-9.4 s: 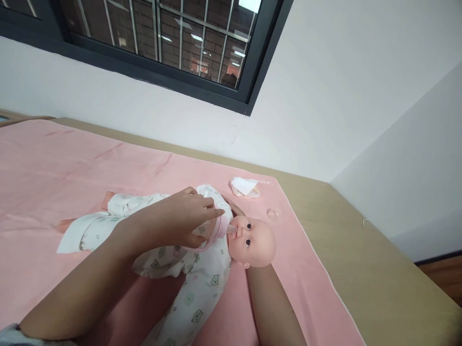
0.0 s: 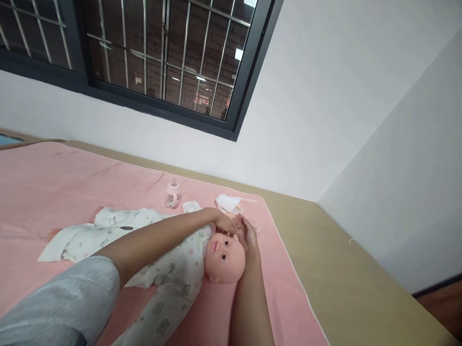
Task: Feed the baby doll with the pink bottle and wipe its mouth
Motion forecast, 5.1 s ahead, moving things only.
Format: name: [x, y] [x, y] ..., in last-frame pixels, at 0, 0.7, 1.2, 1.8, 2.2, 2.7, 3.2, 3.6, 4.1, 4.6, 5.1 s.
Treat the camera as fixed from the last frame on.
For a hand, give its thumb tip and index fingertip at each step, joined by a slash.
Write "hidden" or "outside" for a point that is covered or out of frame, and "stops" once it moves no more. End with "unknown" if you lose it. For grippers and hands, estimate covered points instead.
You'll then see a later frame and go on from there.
white wipe: [228, 202] [228, 202] [228, 202] [228, 202] [228, 201] [214, 240] [190, 252] [187, 238] [206, 239] [205, 239] [204, 245]
left hand: [237, 233]/[231, 238] [206, 215]/[200, 223] [197, 223]/[187, 228] [189, 227]/[190, 224] [190, 225]/[192, 223] [205, 223]/[217, 199] [185, 252]/[181, 245] [198, 231]/[196, 230] [198, 229]/[208, 239] [194, 229]/[210, 241] [188, 232]/[200, 245]
right hand: [243, 217]/[240, 215] [236, 216]/[235, 212] [233, 215]/[233, 211] [231, 212]/[232, 207] [236, 208]/[236, 202] [223, 210]/[220, 221] [200, 240]/[198, 237] [231, 206]/[226, 205] [233, 217]/[230, 216] [234, 220]/[233, 219] [234, 220]/[233, 219]

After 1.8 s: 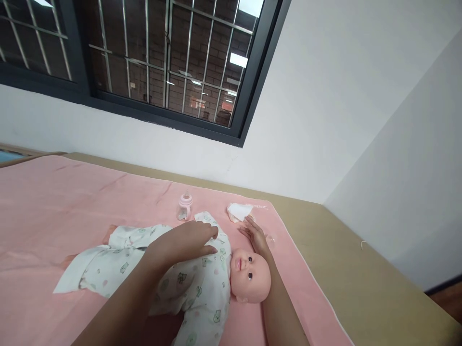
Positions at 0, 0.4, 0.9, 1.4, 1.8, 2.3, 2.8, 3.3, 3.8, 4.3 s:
white wipe: [240, 210] [242, 211] [243, 261] [224, 280] [216, 262] [228, 256] [227, 256] [226, 263] [234, 267] [231, 258]
left hand: [214, 247]/[212, 243] [214, 245]/[214, 241] [235, 246]/[242, 217] [226, 285]/[220, 276] [232, 256]/[228, 254] [221, 247]/[232, 257] [216, 247]/[234, 259] [211, 252]/[225, 265] [219, 259]/[223, 265] [218, 249]/[230, 261]
right hand: [246, 223]/[246, 217] [253, 219]/[251, 213] [254, 231]/[249, 242] [238, 269]/[236, 266] [258, 224]/[252, 222] [250, 229]/[246, 227] stops

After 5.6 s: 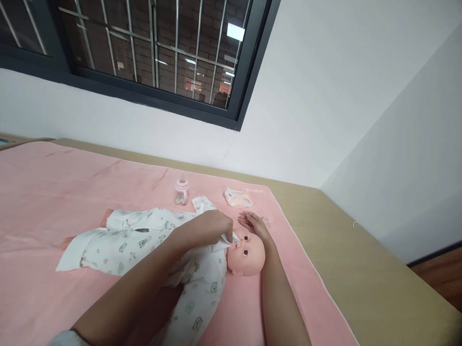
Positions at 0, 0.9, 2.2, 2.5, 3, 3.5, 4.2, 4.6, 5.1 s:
white wipe: [226, 241] [233, 232] [229, 240] [232, 243] [237, 231] [237, 229] [240, 230] [240, 233] [235, 223]
left hand: [216, 233]/[216, 241] [213, 228]/[231, 237] [218, 234]/[216, 240] [219, 237]/[217, 242] [216, 229]/[230, 240] [216, 227]/[235, 237] [225, 228]/[239, 239] [218, 232]/[235, 246] [217, 224]/[229, 235]

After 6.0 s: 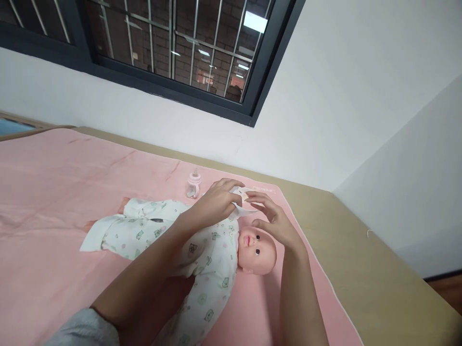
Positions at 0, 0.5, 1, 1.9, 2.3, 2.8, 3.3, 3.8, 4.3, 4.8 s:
white wipe: [241, 203] [241, 206] [255, 193] [250, 193] stops
left hand: [228, 202]/[239, 210] [208, 184]/[216, 184] [194, 184]/[199, 185] [193, 186]/[196, 186] [188, 169]/[193, 168] [182, 170]/[171, 153] [191, 190]/[191, 174] [196, 188]/[196, 176] [196, 187]/[196, 177] [200, 183]/[197, 170]
right hand: [251, 217]/[248, 202] [252, 200]/[255, 200] [261, 183]/[259, 182] [276, 201]/[273, 197] [274, 216]/[284, 213] [274, 224]/[284, 215] [275, 224]/[282, 214] [274, 225]/[282, 214] [275, 225]/[283, 214] [278, 215]/[288, 209]

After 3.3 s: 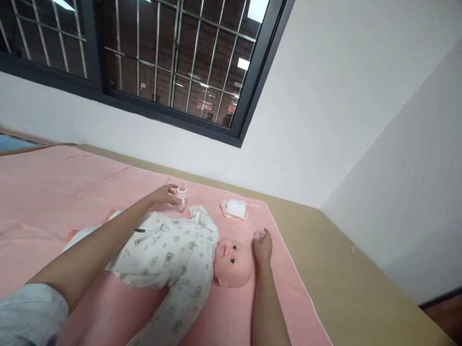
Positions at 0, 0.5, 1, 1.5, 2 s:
pink baby bottle: [180, 197] [181, 197] [180, 198] [181, 193] [203, 206]
clear bottle cap: [260, 235] [259, 235] [258, 235] [263, 231] [232, 200]
left hand: [177, 202]/[179, 188] [181, 201]/[183, 190] [182, 200]/[183, 191] [185, 196]/[184, 184] [203, 216]/[212, 191]
right hand: [257, 237]/[265, 228] [256, 238]/[265, 227] [257, 238]/[266, 228] [258, 227]/[269, 222] [235, 207]/[250, 193]

